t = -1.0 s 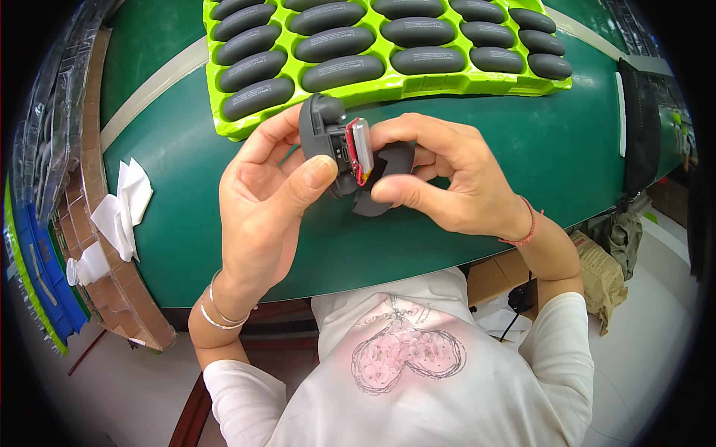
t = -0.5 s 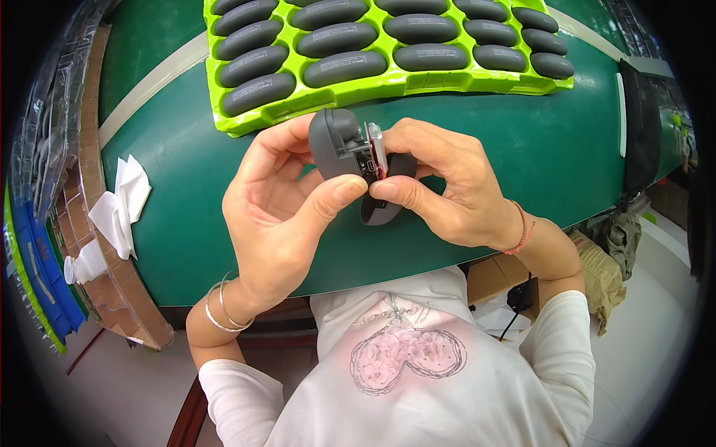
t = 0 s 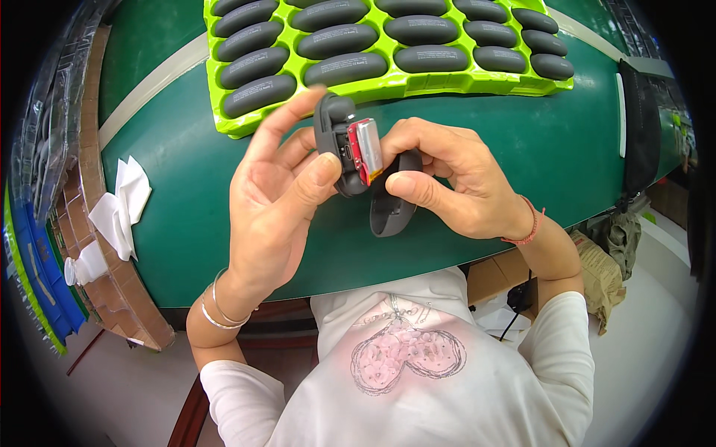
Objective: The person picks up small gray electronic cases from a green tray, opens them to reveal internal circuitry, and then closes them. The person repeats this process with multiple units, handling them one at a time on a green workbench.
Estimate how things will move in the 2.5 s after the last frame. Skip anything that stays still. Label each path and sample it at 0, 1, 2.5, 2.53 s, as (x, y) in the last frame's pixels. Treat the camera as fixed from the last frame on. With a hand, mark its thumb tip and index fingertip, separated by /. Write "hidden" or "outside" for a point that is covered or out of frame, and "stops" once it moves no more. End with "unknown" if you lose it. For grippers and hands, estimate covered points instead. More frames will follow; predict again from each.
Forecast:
gray case body with circuit board and battery: (346, 145) (348, 149) (360, 151) (361, 151)
gray hollow case shell: (395, 194) (391, 157) (394, 152) (395, 152)
left hand: (332, 159)/(329, 99) (363, 179)/(341, 99) (356, 175)/(344, 124) (357, 176)/(346, 126)
right hand: (385, 182)/(384, 168) (391, 167)/(382, 132) (395, 170)/(382, 123) (395, 170)/(383, 123)

